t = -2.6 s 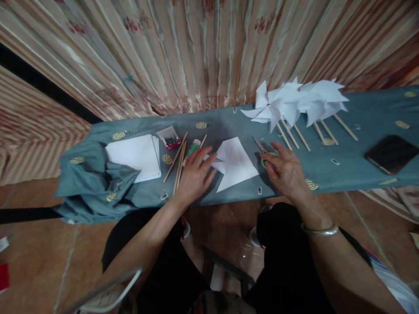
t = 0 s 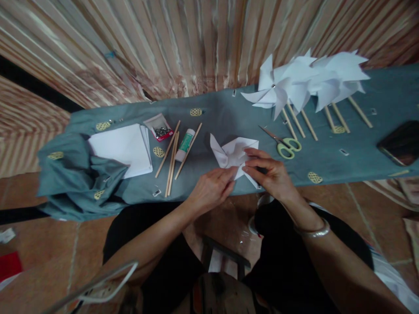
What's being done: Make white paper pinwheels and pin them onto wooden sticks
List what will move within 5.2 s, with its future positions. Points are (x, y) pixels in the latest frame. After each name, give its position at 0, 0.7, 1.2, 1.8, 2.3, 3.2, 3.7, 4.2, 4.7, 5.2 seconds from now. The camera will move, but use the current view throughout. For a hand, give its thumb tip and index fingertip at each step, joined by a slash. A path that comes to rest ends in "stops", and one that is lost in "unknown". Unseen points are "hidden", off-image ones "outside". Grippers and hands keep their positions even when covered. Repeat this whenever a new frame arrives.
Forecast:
left hand: (233, 182)/(238, 173) (232, 181)/(236, 177) (232, 181)/(236, 176) (232, 180)/(236, 176) (232, 180)/(237, 176) (232, 181)/(237, 178) (232, 181)/(234, 179) (231, 182)/(234, 178) (225, 178)/(231, 174) (225, 170)/(231, 168)
right hand: (244, 168)/(242, 168) (237, 164)/(236, 164) (236, 164)/(235, 162) (236, 164)/(235, 162) (236, 163)/(235, 162) (239, 173)/(227, 163) (239, 173)/(225, 163) (249, 151)/(246, 139) (258, 147)/(257, 141) (263, 157)/(263, 151)

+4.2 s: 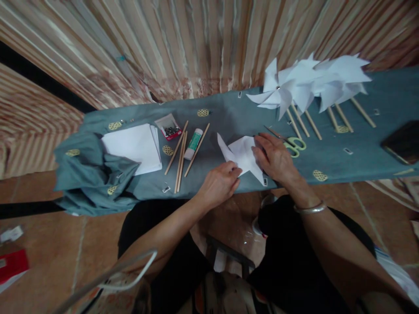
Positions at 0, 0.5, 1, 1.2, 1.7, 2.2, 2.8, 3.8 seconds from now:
white paper pinwheel without a stick: (240, 158) (245, 161) (249, 162) (250, 162) (249, 163) (248, 162) stops
left hand: (238, 179)/(240, 175) (232, 176)/(238, 172) (232, 167)/(238, 166) (237, 170)/(240, 165) (233, 175)/(239, 169) (236, 171)/(240, 167) (236, 165)/(240, 162) (236, 166)/(241, 165)
right hand: (255, 149)/(252, 138) (264, 145)/(263, 140) (269, 155)/(268, 149) (271, 157)/(270, 152) (282, 160)/(278, 153) (268, 171)/(262, 166) (258, 176)/(249, 168) (255, 175)/(243, 164)

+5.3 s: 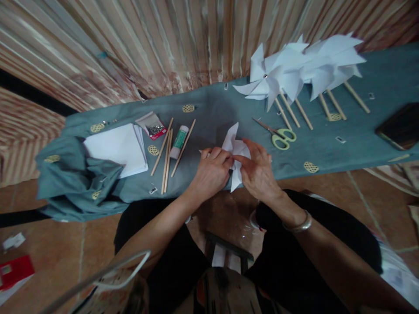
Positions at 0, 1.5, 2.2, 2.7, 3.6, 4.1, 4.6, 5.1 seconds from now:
right hand: (244, 165)/(231, 159) (277, 160)/(273, 159) (261, 155)/(262, 151) (258, 154)/(252, 148) (250, 163)/(238, 155) (245, 161)/(239, 159) (246, 157)/(242, 158) (240, 163)/(234, 159)

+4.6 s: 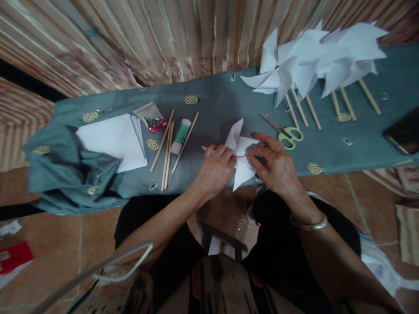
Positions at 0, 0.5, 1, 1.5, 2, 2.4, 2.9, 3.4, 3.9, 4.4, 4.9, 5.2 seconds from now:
right hand: (250, 156)/(245, 156) (244, 162)/(238, 158) (263, 162)/(250, 161) (259, 157)/(254, 153) (268, 160)/(261, 157) (268, 159)/(263, 153) (260, 157)/(255, 156) (245, 156)/(241, 156) (240, 154)/(238, 155) stops

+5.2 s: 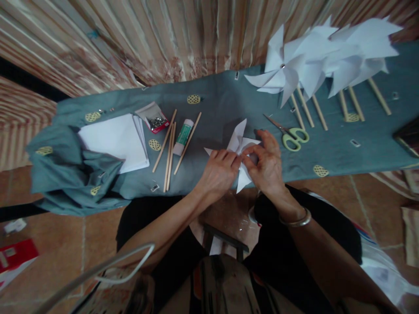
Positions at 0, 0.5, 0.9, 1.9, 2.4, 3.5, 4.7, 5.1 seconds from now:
left hand: (237, 165)/(239, 159) (235, 165)/(239, 159) (236, 165)/(238, 159) (237, 165)/(237, 162) (238, 165)/(239, 160) (237, 165)/(238, 161) (222, 153)/(224, 149) (217, 152)/(218, 163)
right hand: (244, 156)/(240, 155) (243, 155)/(239, 155) (243, 155)/(240, 155) (258, 165)/(243, 150) (247, 163)/(234, 153) (247, 163)/(234, 156) (244, 162)/(237, 158) (244, 159)/(239, 154)

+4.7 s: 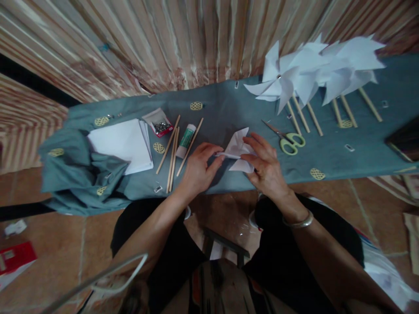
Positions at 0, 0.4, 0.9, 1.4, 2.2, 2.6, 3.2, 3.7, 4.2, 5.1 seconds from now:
white paper pinwheel without a stick: (239, 154) (240, 150) (232, 161) (230, 152) (233, 143) (234, 142) (231, 139) (231, 140) (232, 140) (228, 133)
left hand: (223, 156)/(225, 153) (218, 155)/(219, 166) (227, 155)/(231, 161) (233, 154)/(230, 153) (236, 145)/(231, 143) (236, 143)/(231, 140) (232, 141)/(229, 138) (235, 139)/(230, 140) (237, 140)/(231, 140) (224, 134)/(221, 129)
right hand: (244, 165)/(237, 161) (244, 162)/(239, 157) (244, 170)/(231, 163) (243, 169)/(228, 153) (240, 163)/(238, 146) (242, 155)/(243, 150) (242, 156)/(244, 160) (246, 152)/(245, 153) (242, 146)/(245, 150) (266, 146)/(257, 132)

